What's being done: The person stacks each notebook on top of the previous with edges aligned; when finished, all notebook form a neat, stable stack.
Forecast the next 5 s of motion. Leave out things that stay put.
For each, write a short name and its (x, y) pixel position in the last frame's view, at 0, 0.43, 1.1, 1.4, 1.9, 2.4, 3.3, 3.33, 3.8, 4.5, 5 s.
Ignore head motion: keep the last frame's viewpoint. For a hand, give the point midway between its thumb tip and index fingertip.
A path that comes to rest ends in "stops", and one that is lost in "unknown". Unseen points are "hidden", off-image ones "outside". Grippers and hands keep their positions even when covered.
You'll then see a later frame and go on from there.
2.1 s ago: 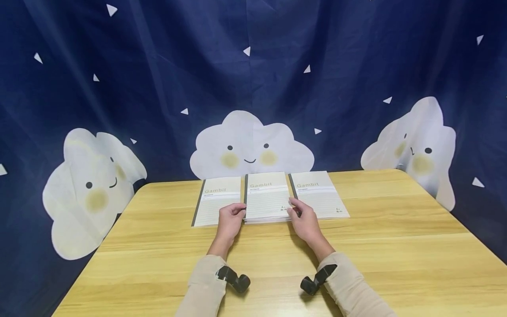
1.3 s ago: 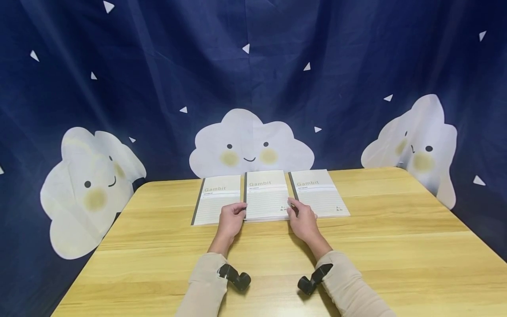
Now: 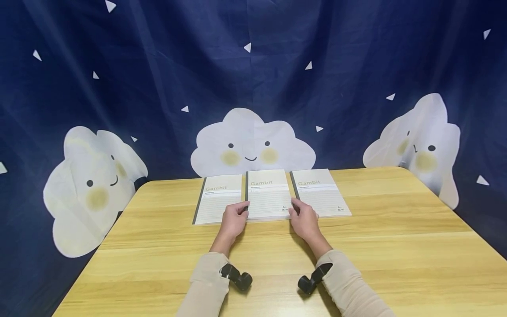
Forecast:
white Gambit notebook with dark spine: (269, 193) (266, 195) (279, 202) stops
white Gambit notebook with dark spine: (219, 198) (219, 198) (219, 198) (219, 198) (219, 198) (221, 199) (215, 202) (215, 202) (213, 203) stops
left hand: (247, 207) (247, 208) (220, 202) (201, 203) (199, 206) (197, 206) (188, 210) (188, 210) (185, 211) stops
right hand: (290, 204) (290, 203) (276, 194) (256, 198) (233, 203) (227, 206) (226, 210) stops

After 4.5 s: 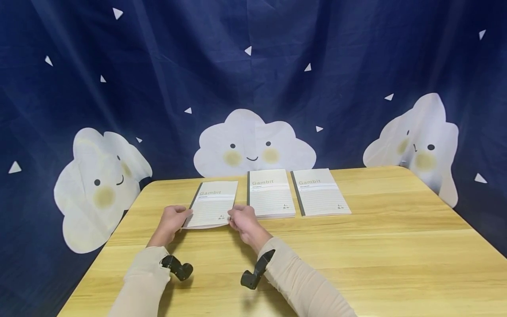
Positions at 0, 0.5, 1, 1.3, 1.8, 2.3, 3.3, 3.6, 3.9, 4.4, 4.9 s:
white Gambit notebook with dark spine: (212, 203) (212, 202) (212, 201) (214, 200) (216, 197) (227, 195) (252, 193) (260, 190) (266, 188) (269, 190) (270, 191)
left hand: (185, 211) (185, 211) (187, 210) (188, 210) (192, 209) (202, 206) (228, 205) (237, 202) (244, 202) (248, 203) (247, 204)
right hand: (225, 213) (228, 211) (231, 208) (233, 207) (236, 206) (247, 204) (274, 203) (283, 201) (288, 199) stops

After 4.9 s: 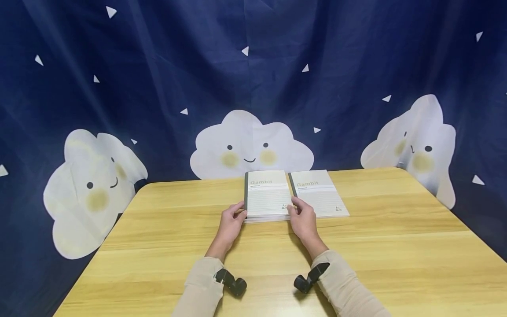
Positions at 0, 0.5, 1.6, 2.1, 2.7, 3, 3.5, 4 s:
left hand: (245, 207) (243, 210) (244, 212) (244, 212) (243, 212) (241, 210) (248, 196) (287, 195)
right hand: (290, 202) (289, 203) (288, 204) (288, 204) (289, 203) (297, 199) (313, 192) (333, 192)

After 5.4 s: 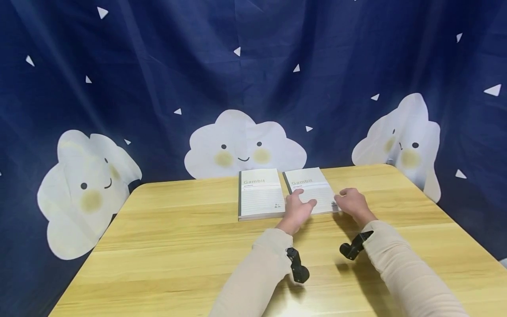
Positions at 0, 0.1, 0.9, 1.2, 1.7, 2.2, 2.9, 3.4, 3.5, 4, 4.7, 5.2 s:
white Gambit notebook with dark spine: (312, 190) (312, 190) (315, 190) (316, 190) (316, 190) (316, 190) (317, 189) (312, 186) (311, 185) (298, 182) (275, 183) (262, 185)
left hand: (309, 196) (308, 196) (299, 194) (299, 196) (300, 196) (299, 197) (297, 197) (292, 194) (290, 194) (276, 193) (251, 196) (238, 200)
right hand: (339, 195) (339, 195) (342, 197) (342, 200) (342, 198) (341, 199) (339, 198) (336, 194) (334, 194) (323, 192) (298, 191) (285, 194)

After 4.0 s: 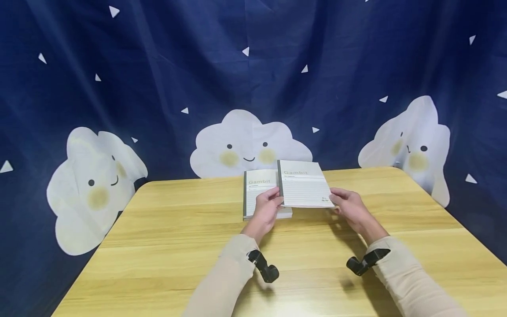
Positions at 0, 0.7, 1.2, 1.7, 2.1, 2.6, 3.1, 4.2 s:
white Gambit notebook with dark spine: (304, 183) (281, 183) (268, 186) (265, 188) stops
left hand: (281, 193) (257, 196) (244, 200) (241, 202) stops
right hand: (329, 193) (304, 192) (291, 194) (287, 198) (288, 200) stops

